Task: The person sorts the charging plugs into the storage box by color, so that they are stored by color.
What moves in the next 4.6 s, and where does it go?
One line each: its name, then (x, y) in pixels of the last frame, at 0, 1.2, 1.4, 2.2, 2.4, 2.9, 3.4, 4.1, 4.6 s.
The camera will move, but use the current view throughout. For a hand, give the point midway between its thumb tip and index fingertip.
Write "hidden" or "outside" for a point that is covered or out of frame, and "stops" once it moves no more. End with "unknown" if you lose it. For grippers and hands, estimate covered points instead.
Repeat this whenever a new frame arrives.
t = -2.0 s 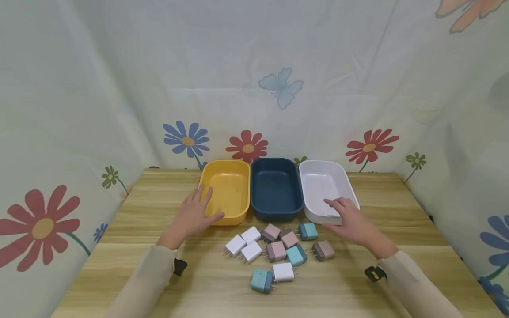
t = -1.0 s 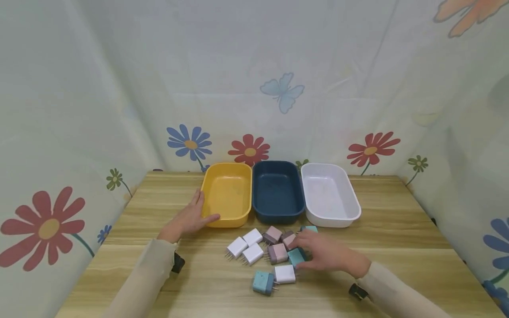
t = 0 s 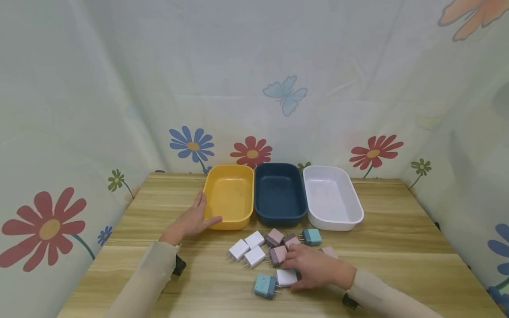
white charging plug: (286, 277) (281, 242) (276, 233) (265, 209) (262, 205) (254, 200) (246, 200) (246, 196) (246, 190)
right hand: (279, 275) (273, 241) (269, 232) (258, 209) (255, 205) (248, 200) (241, 200) (243, 196) (243, 192)

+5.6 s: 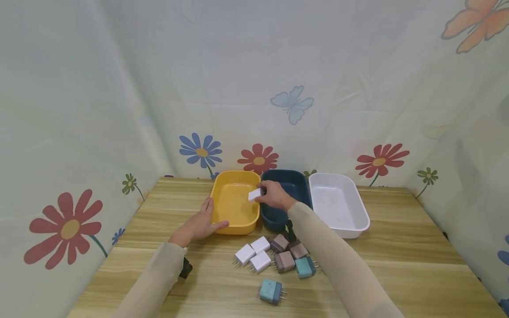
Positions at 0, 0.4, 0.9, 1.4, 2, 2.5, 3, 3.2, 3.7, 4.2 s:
white charging plug: (254, 194) (239, 211) stops
right hand: (251, 192) (253, 187) (262, 187) (266, 199) (262, 229) (260, 251) (258, 255) (257, 256) stops

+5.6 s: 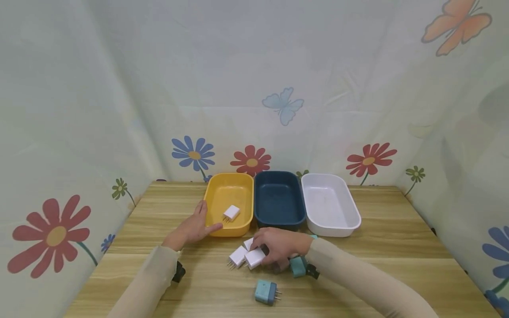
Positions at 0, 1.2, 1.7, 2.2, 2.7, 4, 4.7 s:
white charging plug: (255, 257) (258, 222) (257, 211) (252, 204) (251, 201) (246, 197) (244, 205)
right hand: (251, 254) (253, 220) (253, 211) (247, 204) (247, 202) (242, 198) (243, 193)

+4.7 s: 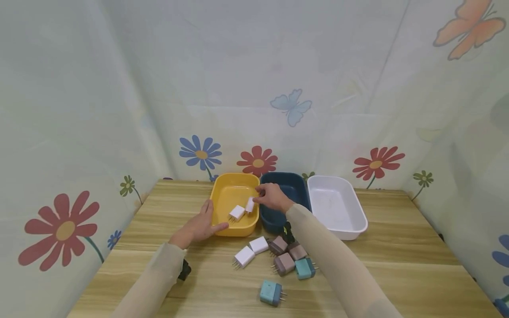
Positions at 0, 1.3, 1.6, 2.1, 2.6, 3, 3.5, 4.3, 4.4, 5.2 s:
right hand: (249, 194) (256, 217) (258, 226) (256, 238) (254, 243) (253, 245) (253, 246) (253, 245) (252, 246) (252, 241)

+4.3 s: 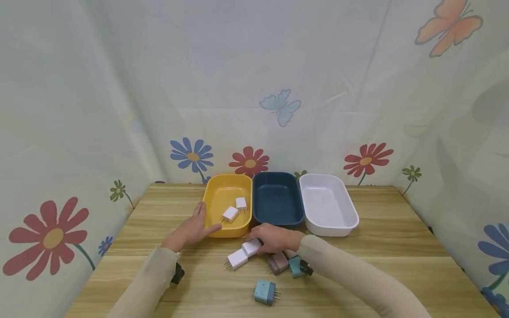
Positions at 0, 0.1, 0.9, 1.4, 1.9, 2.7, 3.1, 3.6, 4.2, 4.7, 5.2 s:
white charging plug: (251, 247) (251, 247) (251, 244) (253, 231) (253, 222) (250, 213) (247, 210) (244, 210) (242, 211) (242, 212) (239, 222)
right hand: (246, 246) (246, 246) (245, 242) (246, 229) (246, 221) (244, 212) (241, 210) (238, 210) (237, 211) (237, 211) (240, 209)

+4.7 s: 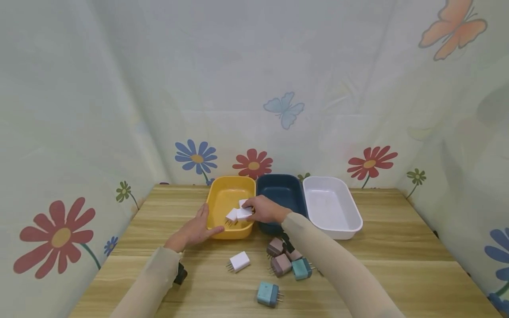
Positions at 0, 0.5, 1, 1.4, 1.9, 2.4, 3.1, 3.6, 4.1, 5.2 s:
white charging plug: (244, 214) (242, 224) stops
white charging plug: (239, 261) (239, 261) (239, 261) (239, 261) (239, 261) (239, 261) (239, 261) (240, 260) (244, 255) (253, 226)
right hand: (239, 213) (243, 211) (249, 216) (248, 229) (243, 247) (238, 254) (236, 258) (236, 258) (240, 252) (250, 224)

